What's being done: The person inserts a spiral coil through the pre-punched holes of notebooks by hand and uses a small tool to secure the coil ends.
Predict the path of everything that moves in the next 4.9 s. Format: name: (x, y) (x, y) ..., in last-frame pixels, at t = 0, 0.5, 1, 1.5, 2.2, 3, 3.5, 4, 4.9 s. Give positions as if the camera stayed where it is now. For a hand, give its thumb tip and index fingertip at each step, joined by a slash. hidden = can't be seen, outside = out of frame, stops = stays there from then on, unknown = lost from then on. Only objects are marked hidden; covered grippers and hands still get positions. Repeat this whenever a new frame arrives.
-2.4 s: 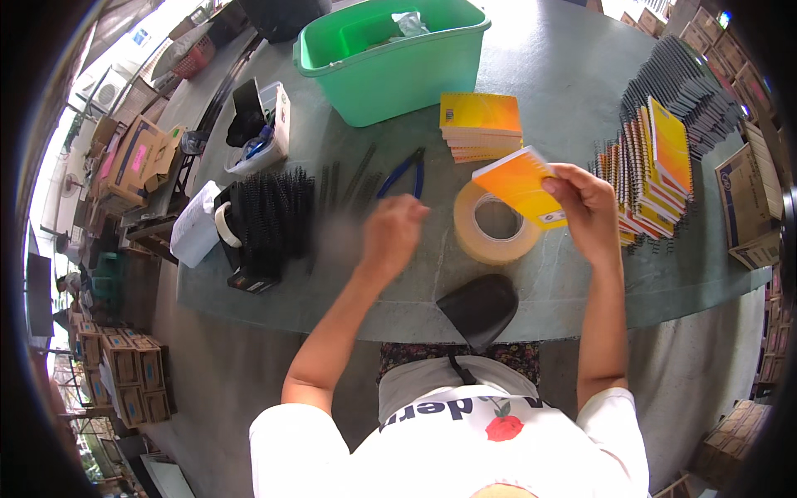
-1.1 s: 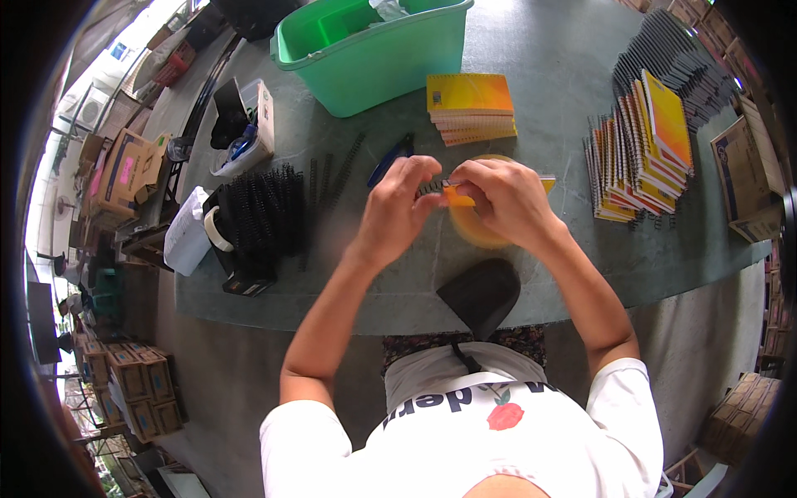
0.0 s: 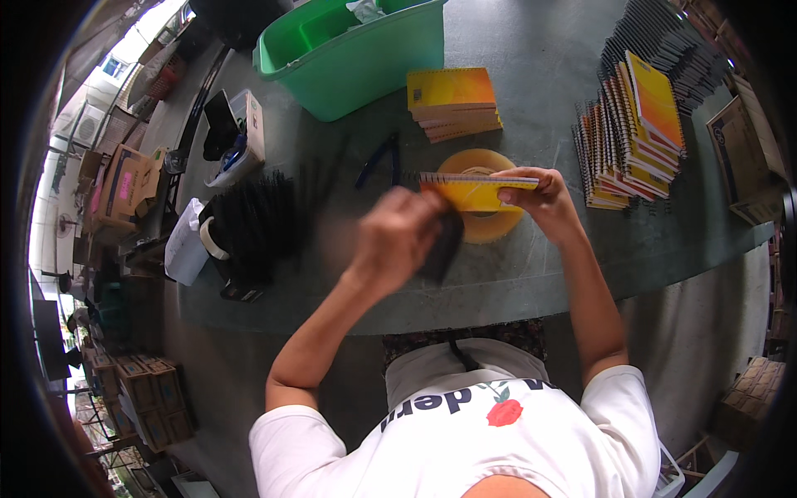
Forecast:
yellow-orange notebook: (478, 193) (483, 199) (493, 199) (512, 202) (500, 197) (512, 188) (665, 99) (669, 106) (669, 106)
yellow-orange notebook: (450, 87) (450, 87) (450, 87) (450, 87) (450, 87) (450, 87) (450, 87) (443, 86) (462, 186)
black rubber pad: (441, 240) (442, 217) (457, 203) (492, 208) (469, 281) stops
black spiral coil: (430, 177) (458, 184) (482, 191) (505, 196) (501, 189) (516, 181) (648, 87) stops
left hand: (421, 212)/(432, 186) (418, 201)/(431, 181) (461, 223)/(475, 205) (463, 187)/(484, 166) (491, 208)/(495, 189) (518, 185)/(527, 159) (428, 105)/(428, 92) (429, 110)/(432, 104) (308, 192)/(303, 191)
right hand: (499, 197)/(492, 179) (494, 205)/(484, 186) (494, 206)/(486, 186) (496, 212)/(483, 190) (499, 199)/(490, 177) (534, 196)/(523, 171) (652, 122)/(660, 112) (506, 151)/(503, 132) (469, 178)/(464, 164)

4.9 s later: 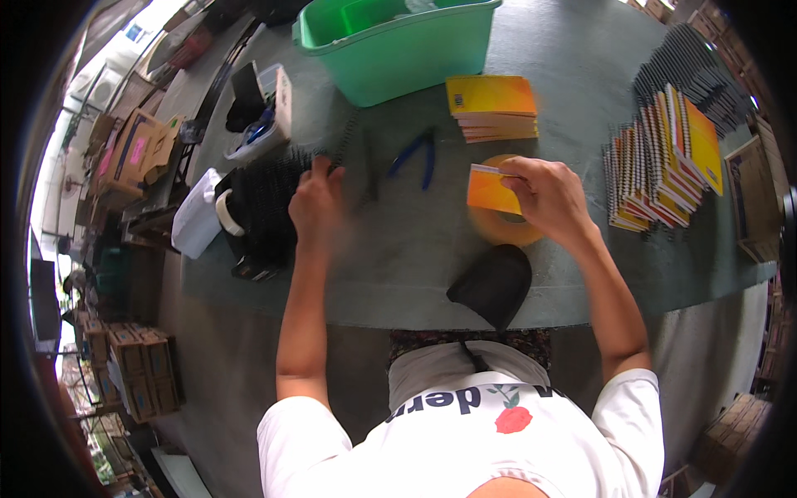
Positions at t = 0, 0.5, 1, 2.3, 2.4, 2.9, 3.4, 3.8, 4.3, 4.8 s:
yellow-orange notebook: (498, 189) (505, 191) (500, 195) (527, 201) (524, 200) (542, 207) (529, 203) (518, 203) (519, 203) (512, 199)
black rubber pad: (493, 285) (493, 285) (493, 285) (465, 188) (485, 224) (509, 205) (478, 277) (478, 277) (478, 277) (485, 282)
black spiral coil: (342, 144) (390, 177) (455, 178) (488, 182) (476, 173) (527, 194) (509, 193) (502, 196) (507, 186) (484, 190)
left hand: (336, 175)/(330, 174) (401, 137)/(394, 109) (466, 173)/(459, 161) (457, 197)/(481, 171) (456, 196)/(480, 169) (490, 197)/(510, 172) (491, 201)/(497, 189) (495, 200)/(497, 183) (502, 199)/(501, 187) (493, 267)/(490, 236)
right hand: (506, 183)/(503, 168) (494, 177)/(489, 168) (486, 182)/(484, 177) (537, 210)/(529, 188) (537, 211)/(529, 189) (535, 213)/(529, 193) (529, 206)/(523, 189) (523, 208)/(520, 191) (523, 199)/(521, 188) (523, 198)/(524, 184)

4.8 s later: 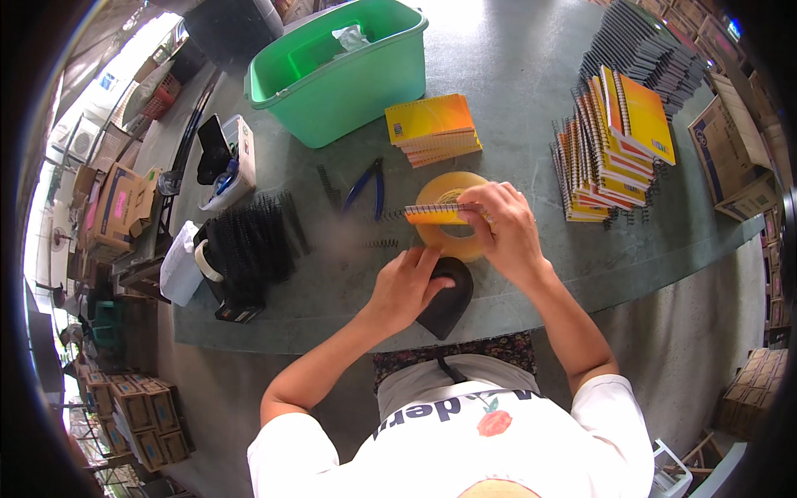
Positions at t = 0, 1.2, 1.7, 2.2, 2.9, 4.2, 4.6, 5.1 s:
yellow-orange notebook: (446, 215) (447, 216) (443, 206) (489, 204) (639, 89) (633, 106) stops
yellow-orange notebook: (428, 117) (428, 117) (428, 117) (428, 117) (428, 117) (469, 205) (462, 201) (451, 212)
black rubber pad: (445, 296) (468, 301) (451, 303) stops
black spiral coil: (426, 210) (442, 212) (426, 194) (487, 185) hidden (610, 98) stops
black spiral coil: (371, 243) (371, 243) (371, 243) hidden hidden (367, 246) (334, 239) (323, 209)
left hand: (451, 281)/(443, 253) (467, 282)/(476, 264) (496, 211)/(505, 196) (478, 176)/(483, 156) (641, 125)/(645, 99) (354, 254)/(353, 246) (331, 232)/(323, 223) (334, 194)/(327, 160)
right hand: (465, 211)/(464, 198) (486, 220)/(479, 206) (493, 213)/(489, 204) (513, 205)/(511, 193) (689, 158)/(678, 133) (466, 195)/(452, 186) (452, 196)/(441, 186) (438, 202)/(427, 193)

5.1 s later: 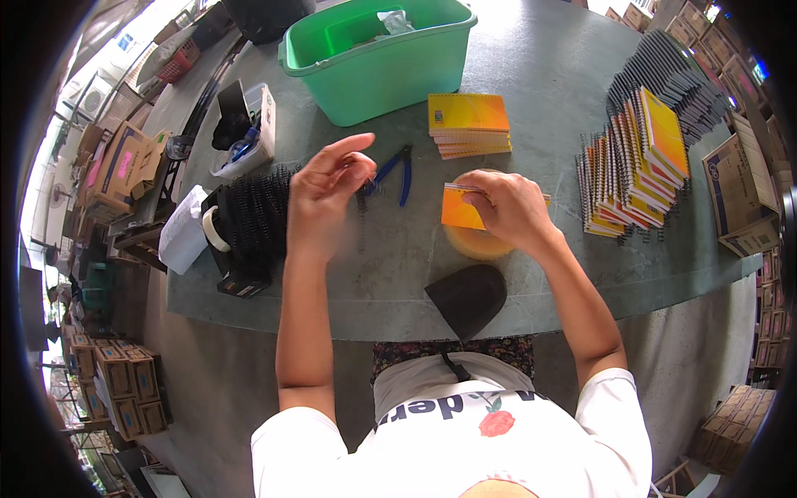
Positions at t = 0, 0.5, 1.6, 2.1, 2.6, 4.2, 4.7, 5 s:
yellow-orange notebook: (473, 208) (472, 214) (474, 213) (492, 215) (487, 214) (459, 219) stops
black rubber pad: (468, 299) (468, 299) (468, 299) (471, 271) (445, 223) (428, 265) stops
black spiral coil: (367, 184) (442, 196) (444, 199) (442, 209) (476, 193) (464, 202) stops
left hand: (371, 172)/(368, 136) (431, 198)/(431, 188) (440, 209)/(432, 195) (451, 264)/(465, 232) (428, 216)/(445, 196) (446, 203)/(449, 190) (446, 207)/(446, 195) (448, 201)/(442, 195)
right hand: (469, 196)/(459, 185) (467, 205)/(453, 194) (468, 201)/(471, 190) (514, 217)/(518, 195) (503, 216)/(497, 197) (472, 215)/(472, 200) (471, 210)/(470, 200) (472, 207)/(470, 198)

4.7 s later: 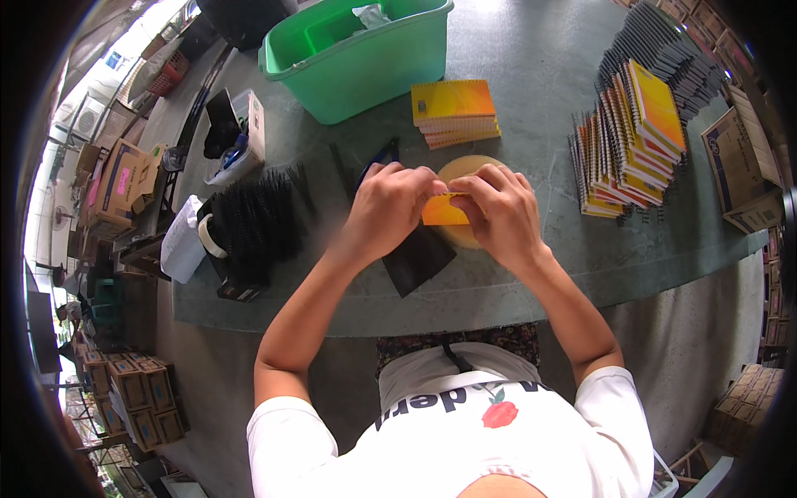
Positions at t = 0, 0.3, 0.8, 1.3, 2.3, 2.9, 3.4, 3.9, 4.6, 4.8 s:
yellow-orange notebook: (448, 209) (449, 204) (451, 206) (460, 205) (470, 198) (505, 203) (491, 201) (448, 191) (669, 97) (665, 114)
black rubber pad: (418, 258) (418, 258) (421, 254) (432, 242) (463, 249) (473, 208) (451, 284) stops
black spiral coil: (445, 192) (444, 188) (414, 186) (434, 191) (452, 187) (502, 201) (492, 194) (440, 177) (603, 114) (646, 101)
left hand: (433, 198)/(433, 186) (434, 192)/(428, 186) (416, 247)/(389, 227) (418, 227)/(411, 195) (455, 212)/(468, 192) (469, 205)/(482, 182) (478, 194)/(485, 176) (511, 208)/(519, 199) (437, 112)/(437, 96) (437, 121)/(436, 98)
right hand: (459, 199)/(457, 189) (460, 196)/(457, 187) (456, 194)/(457, 182) (466, 196)/(467, 182) (489, 211)/(481, 190) (488, 213)/(476, 194) (492, 204)/(484, 191) (498, 212)/(490, 204) (676, 119)/(682, 99) (652, 139)/(662, 128)

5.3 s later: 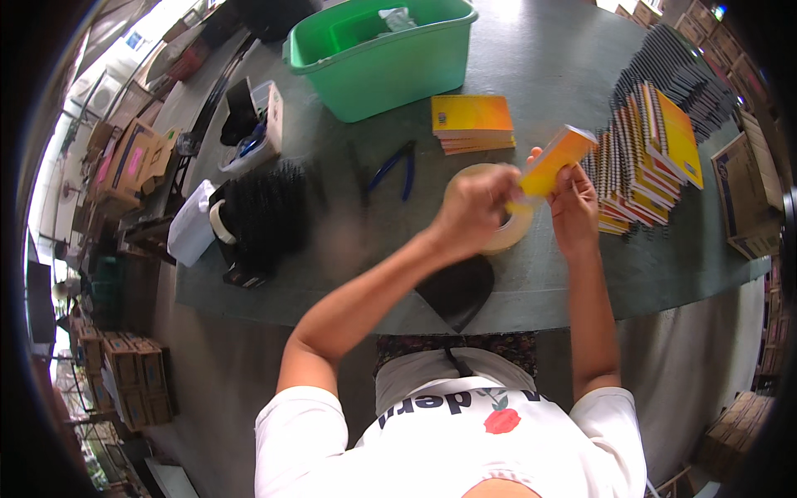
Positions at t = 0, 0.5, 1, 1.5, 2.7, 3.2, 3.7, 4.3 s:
yellow-orange notebook: (555, 162) (481, 198) (472, 198) (473, 199) (487, 197) (493, 208) (490, 210) (474, 212)
black rubber pad: (458, 290) (458, 290) (458, 290) (458, 290) (460, 297) (461, 248) (475, 250) (458, 284)
black spiral coil: (357, 172) (357, 172) (422, 192) (440, 185) (416, 181) (452, 191) (442, 195) (463, 207)
left hand: (501, 189)/(510, 178) (348, 227)/(339, 226) (422, 201)/(426, 182) (435, 195)/(437, 182) (454, 280)/(469, 254) (447, 216)/(464, 199) (461, 236)/(458, 214) (459, 208)/(464, 193)
right hand: (556, 169)/(546, 155) (497, 197)/(496, 185) (467, 191)/(465, 185) (468, 191)/(462, 182) (498, 202)/(497, 181) (503, 215)/(496, 195) (506, 219)/(498, 197) (487, 214)/(487, 199)

